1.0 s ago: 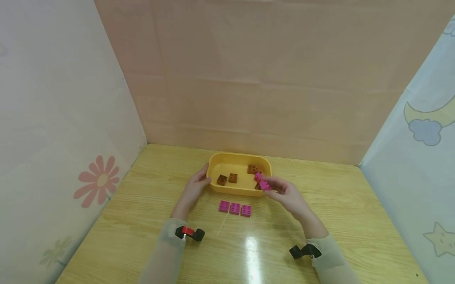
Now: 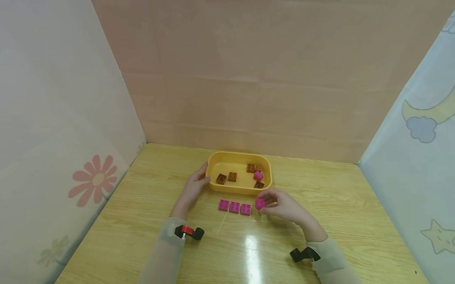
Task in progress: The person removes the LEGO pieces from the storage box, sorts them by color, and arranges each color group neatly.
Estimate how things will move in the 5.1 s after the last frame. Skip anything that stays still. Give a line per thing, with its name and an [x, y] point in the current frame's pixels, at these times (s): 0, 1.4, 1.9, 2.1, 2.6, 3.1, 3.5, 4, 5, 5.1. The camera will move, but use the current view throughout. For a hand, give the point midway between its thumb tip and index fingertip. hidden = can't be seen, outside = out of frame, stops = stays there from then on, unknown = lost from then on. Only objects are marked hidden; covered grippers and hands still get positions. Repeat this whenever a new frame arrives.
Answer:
right hand: [263, 208] [259, 214] [259, 215] [260, 215] [259, 214] [261, 213] [264, 211] [267, 204] [258, 172] [257, 173]

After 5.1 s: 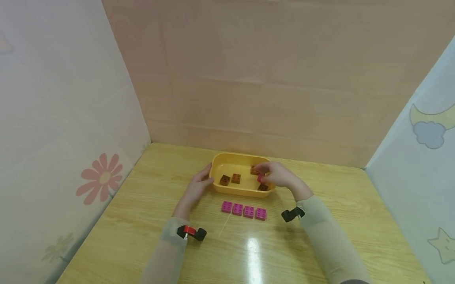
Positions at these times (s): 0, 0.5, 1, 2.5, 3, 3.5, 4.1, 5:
pink LEGO brick: [261, 177] [262, 178] [262, 178] [258, 178] [257, 173] [258, 170] [264, 172] [280, 187]
right hand: [261, 176] [263, 177] [263, 178] [263, 179] [261, 174] [263, 171] [269, 173] [286, 189]

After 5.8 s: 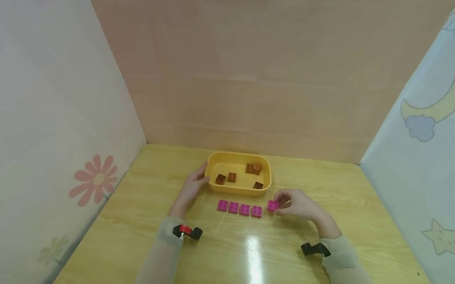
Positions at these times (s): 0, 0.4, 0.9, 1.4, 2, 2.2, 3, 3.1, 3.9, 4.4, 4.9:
right hand: [279, 210] [277, 216] [276, 219] [275, 219] [276, 219] [276, 218] [279, 207] [278, 204] [256, 179] [253, 182] [249, 179]

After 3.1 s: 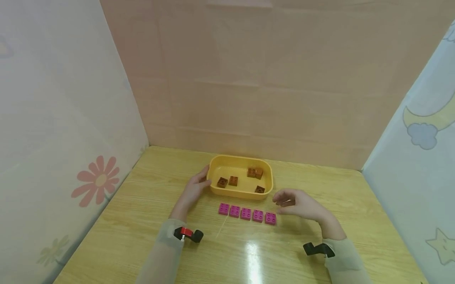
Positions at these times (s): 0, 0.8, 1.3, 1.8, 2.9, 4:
brown LEGO brick: [259, 190] [259, 190] [255, 189] [252, 187] [248, 178] [241, 194]
right hand: [280, 208] [258, 182] [255, 185] [250, 182] [248, 179] [242, 199]

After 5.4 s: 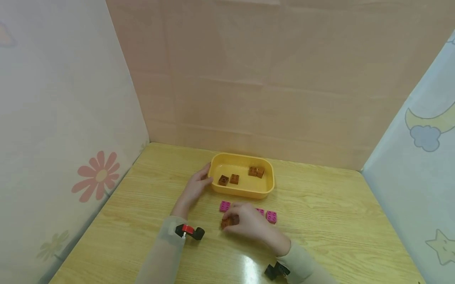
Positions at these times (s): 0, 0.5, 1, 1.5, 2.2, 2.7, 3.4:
right hand: [225, 229] [226, 232] [225, 230] [224, 228] [223, 228] [235, 204] [242, 178]

